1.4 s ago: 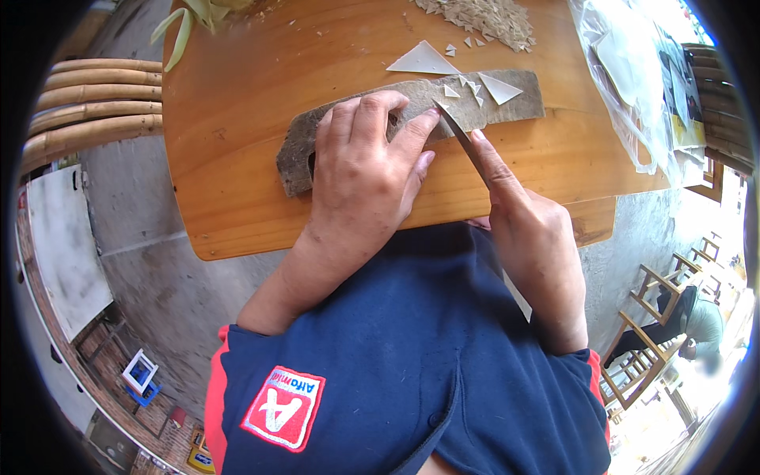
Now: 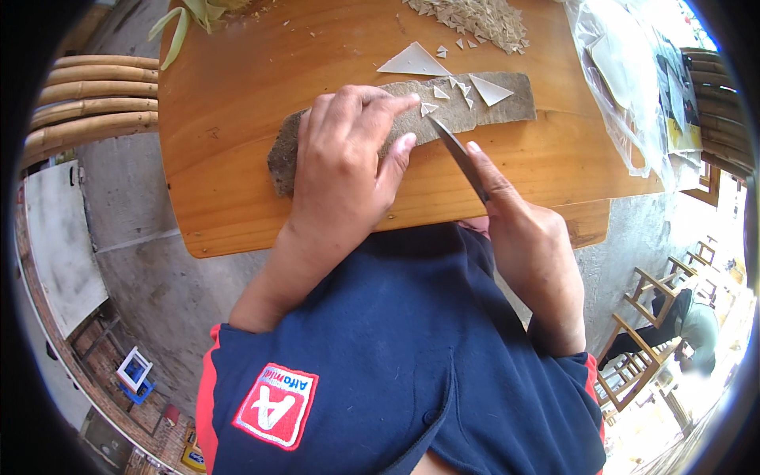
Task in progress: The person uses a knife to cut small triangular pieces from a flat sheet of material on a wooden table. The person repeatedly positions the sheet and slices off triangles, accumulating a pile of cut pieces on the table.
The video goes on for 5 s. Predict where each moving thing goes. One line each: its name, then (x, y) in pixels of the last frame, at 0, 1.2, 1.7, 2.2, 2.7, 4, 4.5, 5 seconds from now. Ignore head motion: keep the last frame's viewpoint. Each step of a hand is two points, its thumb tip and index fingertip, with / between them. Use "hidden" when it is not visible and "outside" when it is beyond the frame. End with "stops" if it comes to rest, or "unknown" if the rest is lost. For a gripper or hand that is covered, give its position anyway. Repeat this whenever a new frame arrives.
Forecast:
kitchen knife: (465, 164) (477, 143) (479, 137) (463, 138) (458, 140) (520, 119) (537, 153) (512, 157)
large translucent triangular sheet: (414, 62) (414, 62) (414, 62) (414, 62) (414, 62) (414, 62) (413, 63) (418, 109)
left hand: (407, 142)/(412, 104) (419, 103)/(412, 98) (411, 105)/(409, 91) (404, 129)/(423, 101) (406, 133)/(423, 102) (394, 82)/(396, 45) (402, 53)/(396, 37) (414, 90)/(406, 85)
right hand: (489, 217)/(472, 147) (498, 182)/(481, 121) (499, 179)/(483, 118) (492, 185)/(466, 125) (486, 196)/(469, 122) (535, 155)/(524, 95) (542, 191)/(541, 140) (524, 197)/(517, 145)

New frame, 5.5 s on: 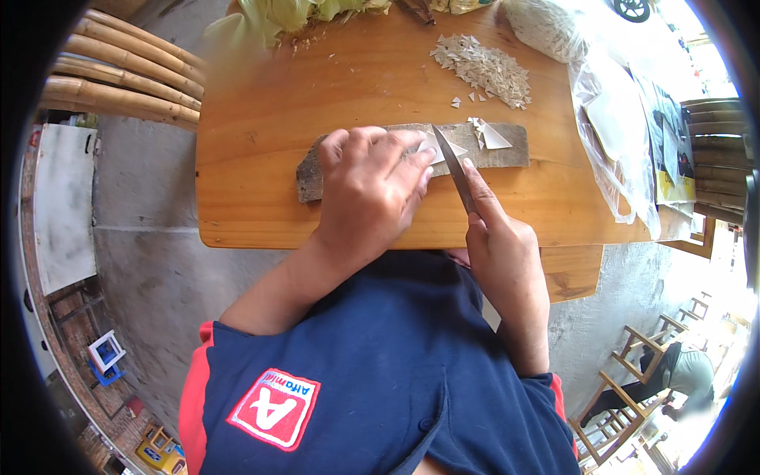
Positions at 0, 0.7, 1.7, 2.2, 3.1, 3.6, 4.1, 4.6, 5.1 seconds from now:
kitchen knife: (460, 178) (452, 172) (476, 187) (466, 175) (462, 176) (486, 188) (466, 182) (456, 172) (476, 183)
large translucent triangular sheet: (441, 148) (438, 149) (432, 151) (424, 155) stops
left hand: (421, 169)/(427, 152) (422, 184)/(425, 164) (418, 183)/(427, 158) (419, 201)/(430, 167) (415, 203)/(430, 164) (413, 199)/(431, 162) stops
right hand: (476, 222)/(471, 161) (468, 235)/(466, 157) (482, 225)/(484, 173) (499, 208)/(467, 159) (504, 219)/(464, 163) (522, 230)/(495, 177) (502, 216)/(471, 168) (505, 208)/(461, 164) (508, 215)/(484, 172)

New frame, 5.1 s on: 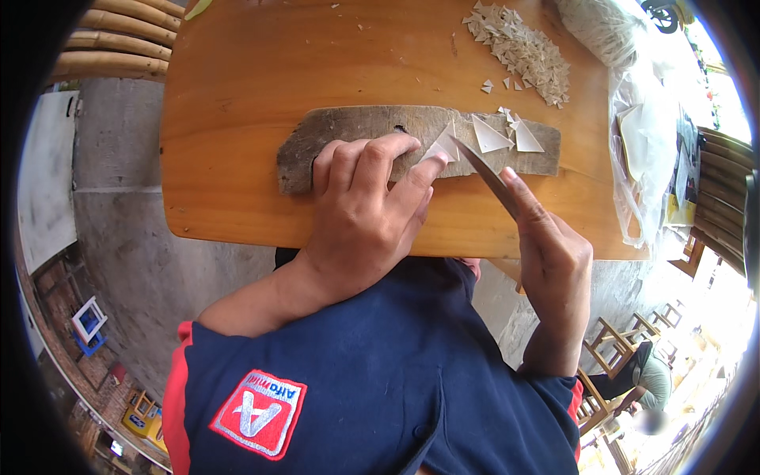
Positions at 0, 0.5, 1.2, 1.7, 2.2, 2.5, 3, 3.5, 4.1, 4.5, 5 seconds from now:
kitchen knife: (494, 183) (482, 184) (475, 175) (496, 186) (494, 201) (475, 192) (467, 188) (468, 188) (476, 204) (470, 195) (455, 195)
narrow translucent triangle piece: hidden hidden (452, 139) (463, 129) stops
left hand: (413, 189)/(438, 158) (412, 190)/(438, 162) (412, 191)/(436, 164) (415, 191)/(442, 162) (411, 185)/(422, 156) (409, 187)/(429, 158) (406, 186)/(428, 157) (424, 186)/(427, 162) (413, 164)/(427, 142) (407, 182)/(429, 157) (407, 187)/(423, 162)
right hand: (523, 224)/(506, 173) (522, 224)/(495, 175) (514, 230)/(482, 161) (526, 232)/(509, 183) (525, 243)/(511, 194) (512, 241)/(490, 185) (495, 250)/(479, 176) (487, 253)/(482, 177) (485, 257)/(492, 191) (490, 255)/(486, 185) (481, 263)/(471, 185)

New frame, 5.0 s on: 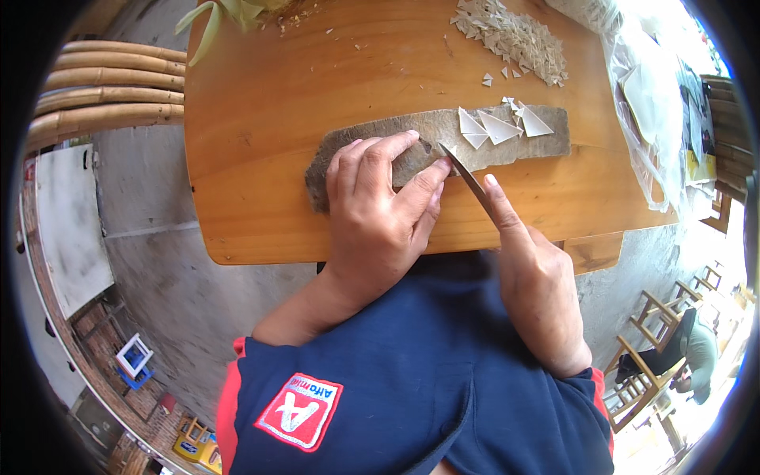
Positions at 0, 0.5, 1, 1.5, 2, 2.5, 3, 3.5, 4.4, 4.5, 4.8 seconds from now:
kitchen knife: (476, 189) (476, 199) (473, 209) (482, 193) (483, 182) (498, 173) (519, 168) (516, 189) (501, 189) (500, 190) (505, 171)
left hand: (430, 190)/(440, 163) (418, 185)/(437, 164) (416, 184)/(423, 165) (423, 186)/(434, 163) (424, 190)/(437, 165) (423, 191)/(443, 163) (426, 196)/(444, 164) (430, 193)/(445, 164) (425, 180)/(433, 159) (426, 179)/(432, 159) (431, 159)/(435, 142)
right hand: (512, 250)/(489, 177) (511, 266)/(491, 190) (513, 260)/(490, 201) (521, 251)/(499, 187) (540, 226)/(496, 173) (567, 204)/(508, 159) (579, 190)/(525, 156) (554, 213)/(522, 178) (546, 219)/(509, 177) (544, 220)/(506, 176) (544, 209)/(518, 165)

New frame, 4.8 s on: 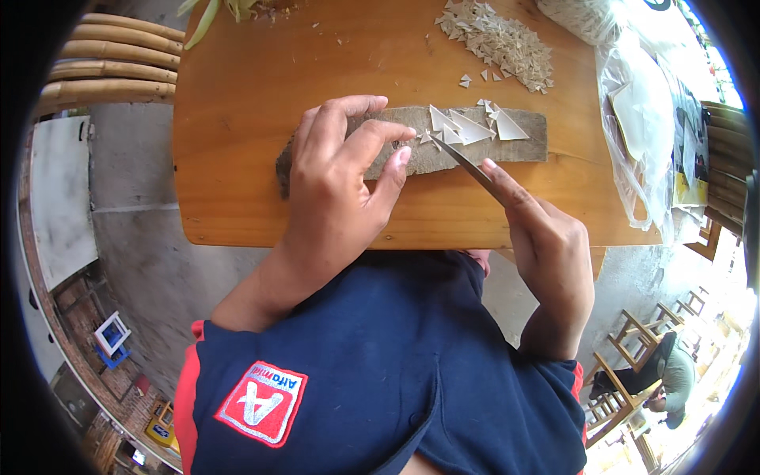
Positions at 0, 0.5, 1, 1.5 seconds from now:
kitchen knife: (477, 175) (512, 215) (485, 197) (476, 186)
left hand: (399, 156)/(404, 139) (420, 151)/(419, 135) (417, 149)/(419, 135) (409, 169)/(417, 154)
right hand: (516, 217)/(491, 169) (527, 249)/(526, 208) (491, 242)/(503, 188) (503, 226)/(491, 176)

